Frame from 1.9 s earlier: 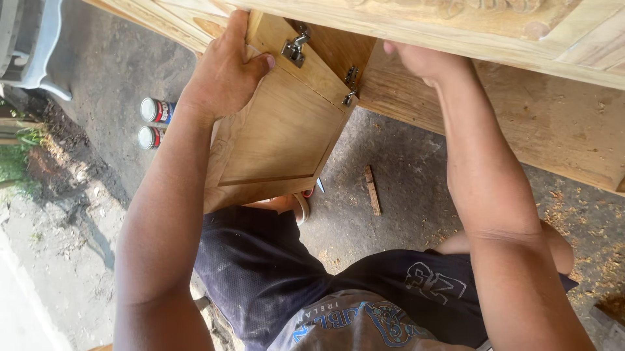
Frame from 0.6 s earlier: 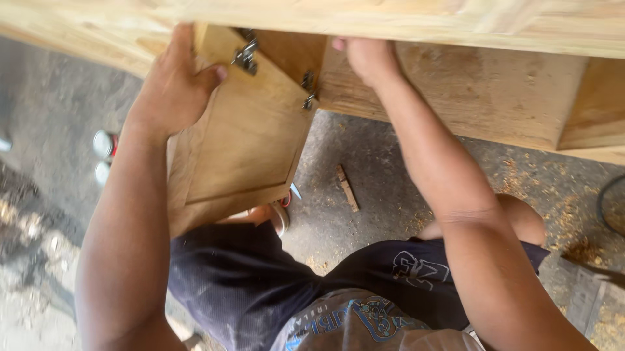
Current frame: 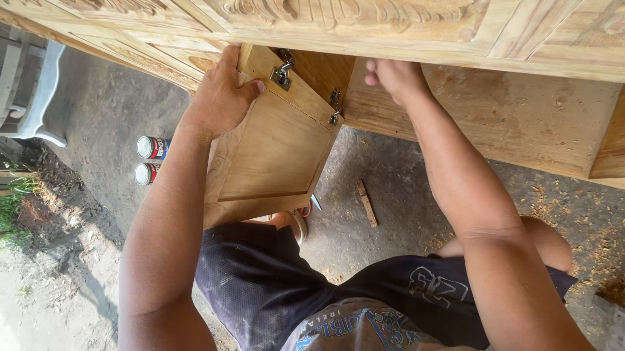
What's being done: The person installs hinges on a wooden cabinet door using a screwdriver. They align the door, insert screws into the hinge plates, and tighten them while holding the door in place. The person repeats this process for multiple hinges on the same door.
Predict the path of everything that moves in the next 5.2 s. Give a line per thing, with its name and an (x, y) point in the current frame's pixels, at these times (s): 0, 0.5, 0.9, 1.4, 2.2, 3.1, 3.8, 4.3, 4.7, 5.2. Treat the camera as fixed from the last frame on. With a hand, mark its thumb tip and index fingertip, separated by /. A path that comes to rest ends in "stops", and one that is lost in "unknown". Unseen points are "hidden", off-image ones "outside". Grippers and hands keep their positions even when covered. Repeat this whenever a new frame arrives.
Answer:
wooden cabinet door with hinges: (269, 146) (300, 152) (298, 164) stops
left hand: (260, 85)/(242, 45) (263, 81)/(256, 51) (311, 54)/(300, 56) (308, 40)/(305, 23) (307, 53)/(303, 34) (308, 51)/(302, 36) (311, 51)/(307, 38) (311, 56)/(308, 34) (315, 51)/(310, 31) (334, 104)/(337, 102)
right hand: (369, 45)/(365, 48) (376, 32)/(368, 29) (366, 38)/(362, 29) (372, 45)/(367, 62) (365, 55)/(367, 47) (368, 46)/(365, 54) (378, 45)/(372, 66) (366, 53)/(372, 32) (398, 32)/(400, 15) (402, 29)/(404, 12)

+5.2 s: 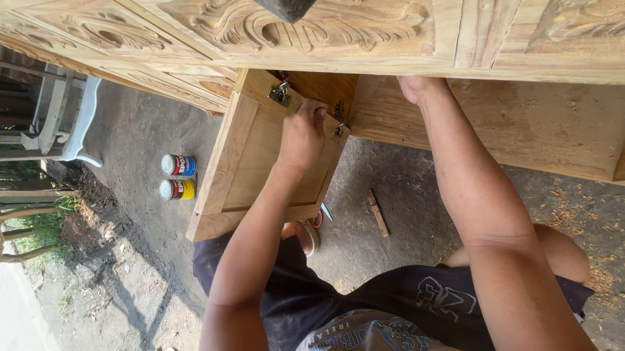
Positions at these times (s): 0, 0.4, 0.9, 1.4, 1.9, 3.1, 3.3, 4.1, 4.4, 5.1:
wooden cabinet door with hinges: (266, 158) (266, 158) (266, 158) (266, 158) (266, 158) (350, 143) (362, 144) (371, 143) (365, 141) (354, 145)
red-handled screwdriver: hidden (360, 79) (350, 78) (344, 79) (343, 81) (395, 79) (387, 80) (396, 82) (383, 82) (378, 81)
left hand: (321, 107)/(324, 105) (296, 89)/(301, 87) (273, 76)/(281, 73) (275, 74)/(281, 71) (275, 75)/(281, 72) (284, 75)/(257, 79) (291, 75)/(263, 80) (294, 78)/(250, 66) (289, 80)/(243, 66) (287, 75)/(267, 85)
right hand: (377, 31)/(379, 15) (385, 62)/(384, 63) (369, 69)/(377, 66) (364, 67)/(371, 63) (364, 72)/(362, 76) (395, 68)/(396, 67) (398, 70)/(396, 69) (396, 70)/(394, 70) (395, 70)/(392, 71) (391, 70)/(391, 75)

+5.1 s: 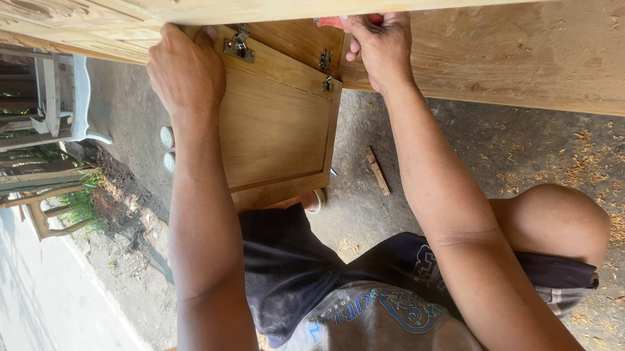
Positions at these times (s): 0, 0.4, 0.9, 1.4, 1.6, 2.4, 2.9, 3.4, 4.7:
wooden cabinet door with hinges: (259, 127) (258, 130) (270, 126) (269, 120) (261, 120) (251, 113) (263, 126) (258, 125) (269, 130)
red-handled screwdriver: (324, 21) (337, 20) hidden hidden hidden hidden (330, 19) (267, 55) (268, 56)
left hand: (208, 28)/(187, 45) (210, 34)/(186, 43) (214, 33)/(190, 32) (212, 28)/(169, 12) (209, 27)/(181, 33) (198, 3)/(183, 25) (206, 22)/(183, 31) (207, 27)/(188, 30) (222, 37)/(210, 28)
right hand: (339, 2)/(341, 10) (347, 2)/(346, 3) outside outside outside outside (330, 7)/(327, 5) (253, 26)/(255, 18) (259, 35)/(256, 28)

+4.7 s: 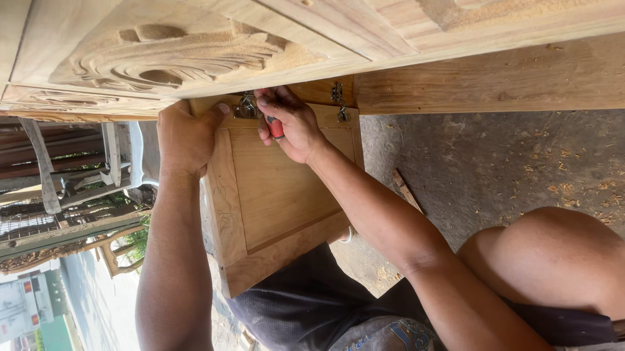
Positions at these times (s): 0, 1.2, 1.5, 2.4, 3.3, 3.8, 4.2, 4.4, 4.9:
wooden cabinet door with hinges: (280, 187) (279, 195) (278, 195) (274, 194) (273, 194) (273, 194) (274, 193) (269, 199) (249, 202)
red-handled screwdriver: (271, 115) (299, 90) (299, 90) (292, 90) (291, 86) (290, 87) (294, 86) (286, 88) (268, 94)
left hand: (224, 108)/(214, 100) (219, 110)/(208, 97) (215, 112)/(203, 104) (214, 113)/(202, 106) (213, 112)/(204, 108) (213, 112)/(204, 105) (212, 113)/(202, 107) (207, 117)/(201, 106) (192, 124)/(186, 122)
right hand: (259, 98)/(256, 92) (297, 92)/(292, 85) (300, 96)/(296, 83) (298, 95)/(293, 83) (294, 85)/(292, 79) (290, 86)/(289, 76) (282, 74)/(281, 55) (278, 73)/(270, 54) (266, 103)/(266, 88)

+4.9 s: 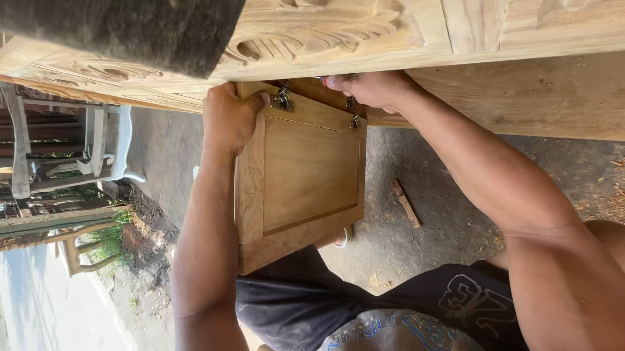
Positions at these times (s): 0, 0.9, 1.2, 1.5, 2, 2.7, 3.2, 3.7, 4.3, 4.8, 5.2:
wooden cabinet door with hinges: (301, 175) (293, 177) stops
left hand: (264, 97)/(254, 96) (258, 98)/(247, 99) (259, 96)/(249, 96) (257, 96)/(256, 87) (260, 96)/(245, 73) (256, 97)/(245, 98) (255, 101)/(241, 101) (259, 99)/(244, 89) (256, 99)/(246, 80) (258, 100)/(247, 105) (255, 105)/(250, 103)
right hand: (326, 88)/(325, 76) (325, 85)/(322, 76) (330, 79)/(324, 64) (329, 95)/(321, 83) (333, 86)/(332, 71) (339, 75)/(339, 81) (333, 72)/(337, 56) (334, 71)/(332, 62) (339, 73)/(337, 55) (338, 81)/(335, 80) (337, 84)/(333, 83)

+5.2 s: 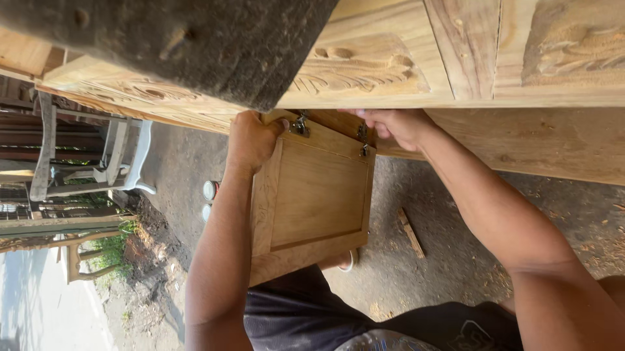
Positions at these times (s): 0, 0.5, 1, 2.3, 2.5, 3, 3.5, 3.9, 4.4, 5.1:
wooden cabinet door with hinges: (311, 197) (312, 197) (311, 200) (314, 199) (316, 201) (318, 203) (319, 205) (321, 206) (320, 204) (322, 213)
red-handled screwdriver: (348, 111) (361, 111) (346, 114) (361, 115) (359, 114) (358, 116) (356, 118) hidden hidden (399, 119)
left hand: (284, 125)/(279, 123) (285, 122)/(272, 126) (284, 122)/(272, 125) (278, 139)/(277, 125) (279, 138)/(277, 125) (278, 139)/(282, 127) (266, 126)/(277, 129) (264, 126)/(278, 127) (265, 135)/(276, 131) (263, 215)/(269, 169)
right hand: (359, 111)/(355, 110) (354, 102)/(356, 85) (351, 99)/(345, 97) (357, 107)/(356, 106) (354, 106)/(356, 88) (353, 105)/(354, 80) (356, 118)/(346, 98) (352, 116)/(352, 93) (347, 112)/(343, 95) (383, 98)/(380, 102)

